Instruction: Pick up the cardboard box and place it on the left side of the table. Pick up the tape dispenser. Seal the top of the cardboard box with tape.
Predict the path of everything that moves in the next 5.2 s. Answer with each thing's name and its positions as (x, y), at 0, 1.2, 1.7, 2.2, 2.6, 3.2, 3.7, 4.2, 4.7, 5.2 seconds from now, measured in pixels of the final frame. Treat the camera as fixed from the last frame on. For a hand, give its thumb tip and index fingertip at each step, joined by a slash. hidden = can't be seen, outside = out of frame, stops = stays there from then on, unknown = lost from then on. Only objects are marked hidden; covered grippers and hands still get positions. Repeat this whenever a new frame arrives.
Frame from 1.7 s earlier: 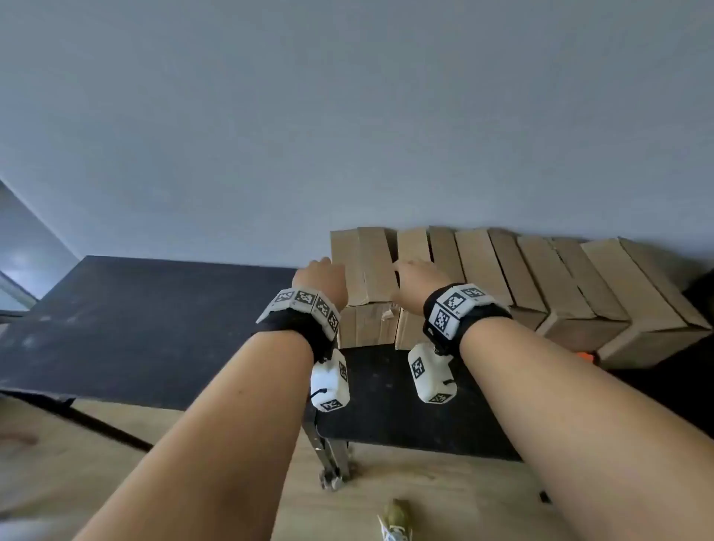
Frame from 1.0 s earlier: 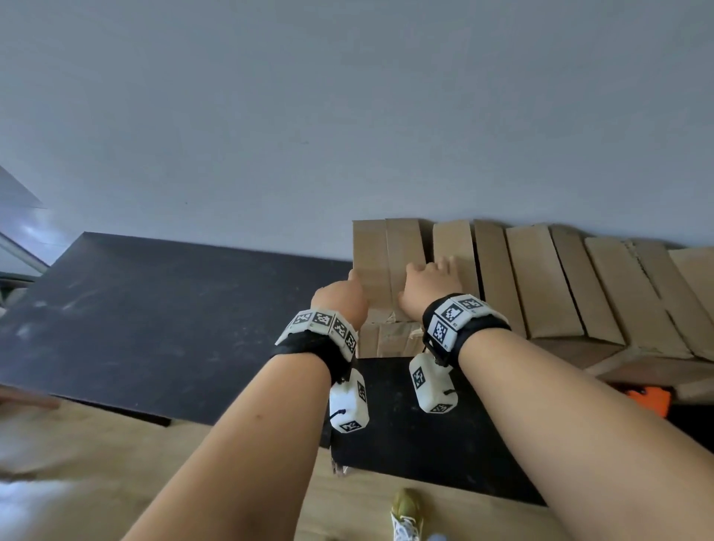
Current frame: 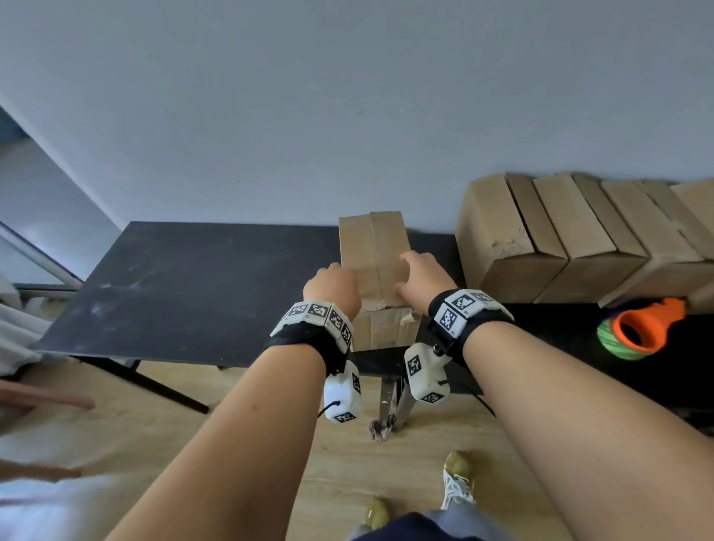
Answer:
brown cardboard box: (377, 279) (371, 276) (371, 276) (371, 276) (371, 276) (377, 277) (375, 279) (386, 294) stops
purple and orange tape dispenser: (638, 328) (630, 321) (622, 325) (582, 344) (510, 332) (434, 281) (421, 246) (416, 225) (397, 219) (397, 218)
left hand: (343, 287)/(346, 285) (573, 320)/(569, 314) (555, 318)/(551, 311) (554, 313)/(551, 308) (479, 295)/(482, 286) (356, 300)/(369, 289) (375, 280)/(378, 281) (361, 197)/(363, 202) (353, 173)/(353, 184) (351, 180)/(355, 189)
right hand: (400, 283)/(401, 258) (619, 307)/(622, 325) (605, 315)/(607, 333) (628, 333)/(616, 335) (523, 320)/(532, 340) (433, 271)/(440, 291) (423, 244)/(439, 254) (424, 210)/(432, 219) (391, 189)/(398, 208) (392, 194)/(394, 207)

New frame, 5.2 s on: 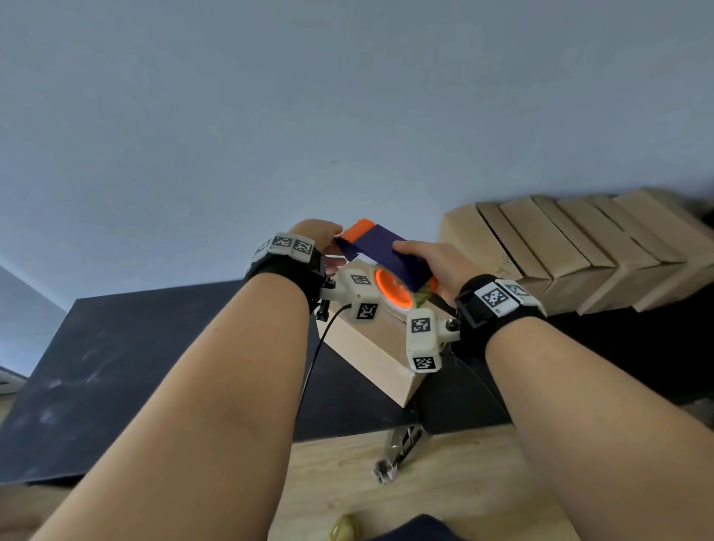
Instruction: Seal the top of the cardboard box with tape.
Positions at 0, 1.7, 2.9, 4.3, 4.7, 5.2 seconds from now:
purple and orange tape dispenser: (388, 262) (404, 290) (382, 297) (413, 321) (409, 323) (454, 348)
left hand: (341, 233)/(346, 242) (322, 235)/(324, 233) (324, 273)/(330, 279) (324, 294)/(343, 269) (362, 309)/(368, 290) (364, 309)/(370, 290)
right hand: (392, 246)/(392, 257) (398, 272)/(410, 287) (374, 278)/(391, 287) (405, 303)/(426, 308) (398, 303)/(421, 308) (447, 331)/(466, 332)

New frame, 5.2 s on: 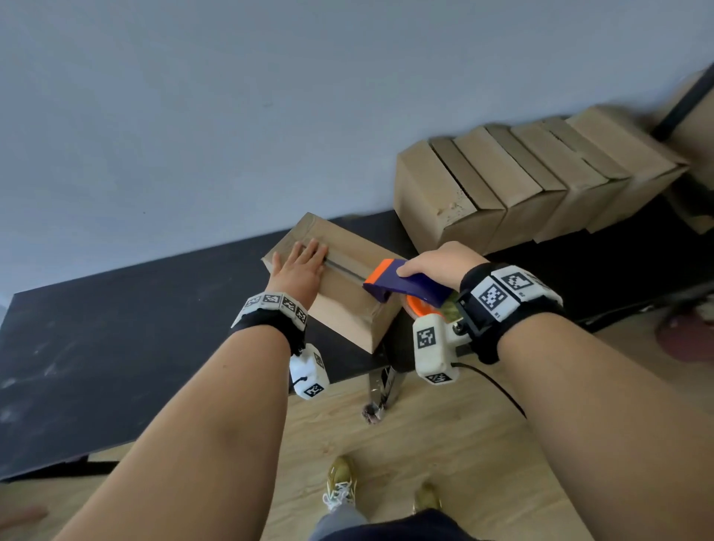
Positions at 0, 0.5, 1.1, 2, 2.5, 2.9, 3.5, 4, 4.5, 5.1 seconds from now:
purple and orange tape dispenser: (408, 288) (410, 293) (416, 296) (452, 321) (432, 321) (432, 324) (463, 339) (433, 334) (425, 317) (445, 347)
left hand: (319, 262)/(324, 242) (339, 282)/(336, 256) (377, 312)/(358, 262) (372, 310)/(361, 263) (386, 290)/(359, 258) (388, 285)/(373, 255) (388, 283)/(373, 255) (390, 294)/(373, 255) stops
right hand: (400, 272)/(420, 271) (396, 274)/(420, 286) (407, 278)/(430, 285) (444, 302)/(466, 311) (426, 304)/(443, 313) (429, 310)/(445, 318) (458, 325)/(474, 332) (425, 317)/(445, 324) (417, 298)/(429, 308) (444, 327)/(445, 326)

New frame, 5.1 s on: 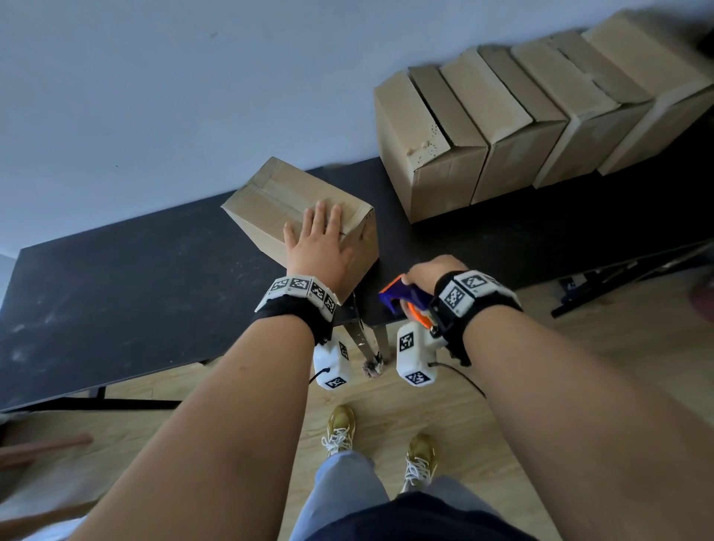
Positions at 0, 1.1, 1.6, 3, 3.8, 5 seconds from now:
brown cardboard box: (305, 226) (302, 224) (296, 230) (246, 244) (269, 243) (269, 243)
purple and orange tape dispenser: (408, 300) (401, 280) (392, 273) (334, 218) (319, 201) (358, 231)
left hand: (348, 243)/(335, 202) (359, 236)/(321, 193) (347, 229)/(316, 201) (288, 240)/(263, 208) (275, 160)/(290, 191) (249, 177)/(252, 179)
right hand: (406, 278)/(412, 278) (390, 256)/(413, 268) (384, 247)/(404, 262) (326, 194)/(351, 216) (310, 174)/(327, 194) (343, 205)/(366, 220)

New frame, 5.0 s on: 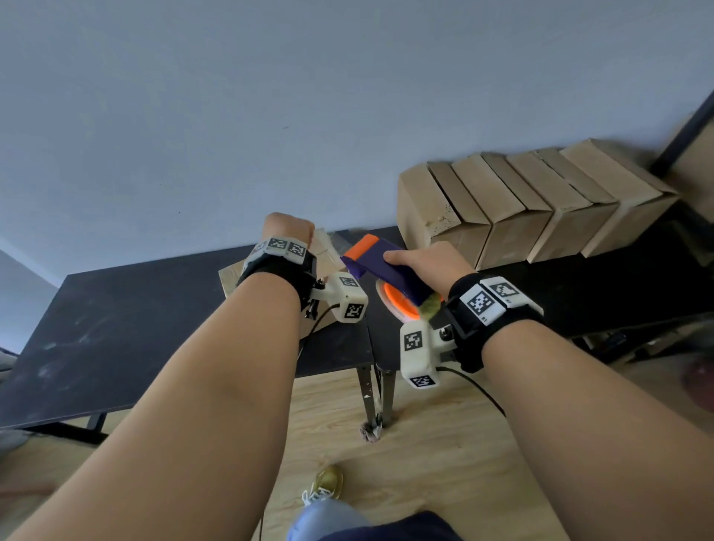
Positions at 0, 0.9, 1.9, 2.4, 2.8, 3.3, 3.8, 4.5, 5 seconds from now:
brown cardboard box: (303, 286) (303, 286) (301, 283) (289, 282) (290, 283) (292, 286) (290, 282) stops
purple and orange tape dispenser: (393, 276) (340, 250) (338, 256) (337, 260) (345, 268) (377, 304) (368, 300) (369, 293) (397, 306)
left hand: (304, 230)/(308, 231) (319, 223)/(313, 216) (321, 233)/(318, 239) (325, 292)/(323, 236) (324, 292)/(323, 236) (325, 291)/(322, 235) (339, 262)/(327, 249) (341, 261)/(321, 235) (339, 257)/(321, 238)
right hand: (384, 254)/(399, 268) (350, 234)/(364, 245) (349, 241)/(361, 254) (345, 245)/(357, 261) (351, 256)/(365, 268) (377, 287)/(396, 300) (368, 286)/(388, 298) (373, 277)/(375, 290) (396, 295)/(411, 304)

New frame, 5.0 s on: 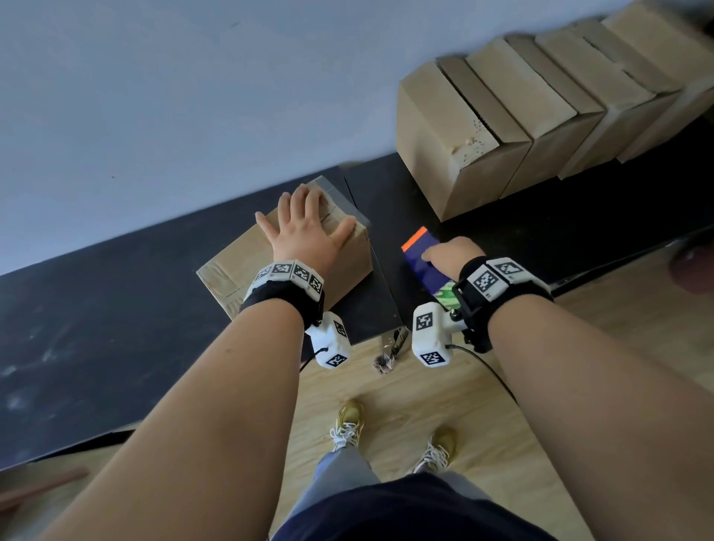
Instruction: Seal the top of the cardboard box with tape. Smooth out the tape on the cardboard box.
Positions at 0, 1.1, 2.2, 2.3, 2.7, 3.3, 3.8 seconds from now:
brown cardboard box: (290, 254) (306, 265) (320, 285) (318, 287) (321, 289) stops
purple and orange tape dispenser: (431, 265) (395, 269) hidden hidden hidden hidden hidden
left hand: (350, 215)/(318, 189) (291, 209)/(300, 198) (276, 212)/(273, 198) (280, 212)/(291, 199) (287, 217)/(300, 210) (311, 210)/(309, 206) (319, 211)/(327, 213)
right hand: (425, 251)/(441, 257) (357, 223)/(357, 225) (362, 210)/(361, 195) (358, 210)/(351, 199) (357, 218)/(341, 208) (345, 213)/(338, 206) (345, 215)/(341, 210)

